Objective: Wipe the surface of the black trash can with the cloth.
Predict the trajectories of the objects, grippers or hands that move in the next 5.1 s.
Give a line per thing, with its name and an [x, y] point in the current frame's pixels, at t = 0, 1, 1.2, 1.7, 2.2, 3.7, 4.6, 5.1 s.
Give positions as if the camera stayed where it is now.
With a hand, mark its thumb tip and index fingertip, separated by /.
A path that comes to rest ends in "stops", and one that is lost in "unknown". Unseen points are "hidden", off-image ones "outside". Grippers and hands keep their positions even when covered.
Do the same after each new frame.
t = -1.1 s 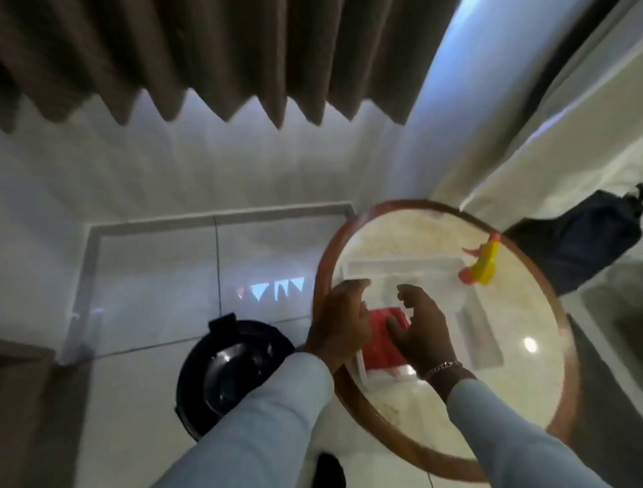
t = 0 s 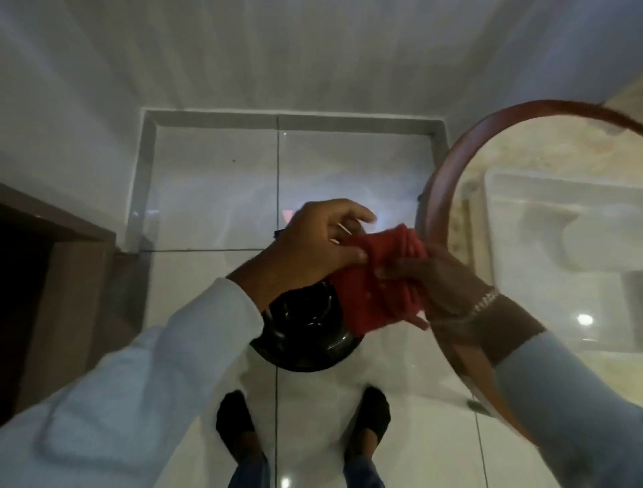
red cloth: [380, 280] [323, 293] [321, 282] [325, 293] [328, 321] [284, 295] [285, 310] [322, 322]
left hand: [369, 256]/[376, 216] [290, 341]/[280, 260] [290, 342]/[281, 260] [291, 340]/[281, 259] [290, 340]/[281, 259] [308, 308]/[297, 273] [309, 319]/[297, 288] [322, 311]/[329, 295]
right hand: [375, 279]/[371, 267] [297, 310]/[309, 272] [301, 291]/[310, 260] [300, 304]/[315, 272] [304, 337]/[317, 303] [327, 296]/[329, 270] [319, 294]/[324, 269] [324, 325]/[351, 281]

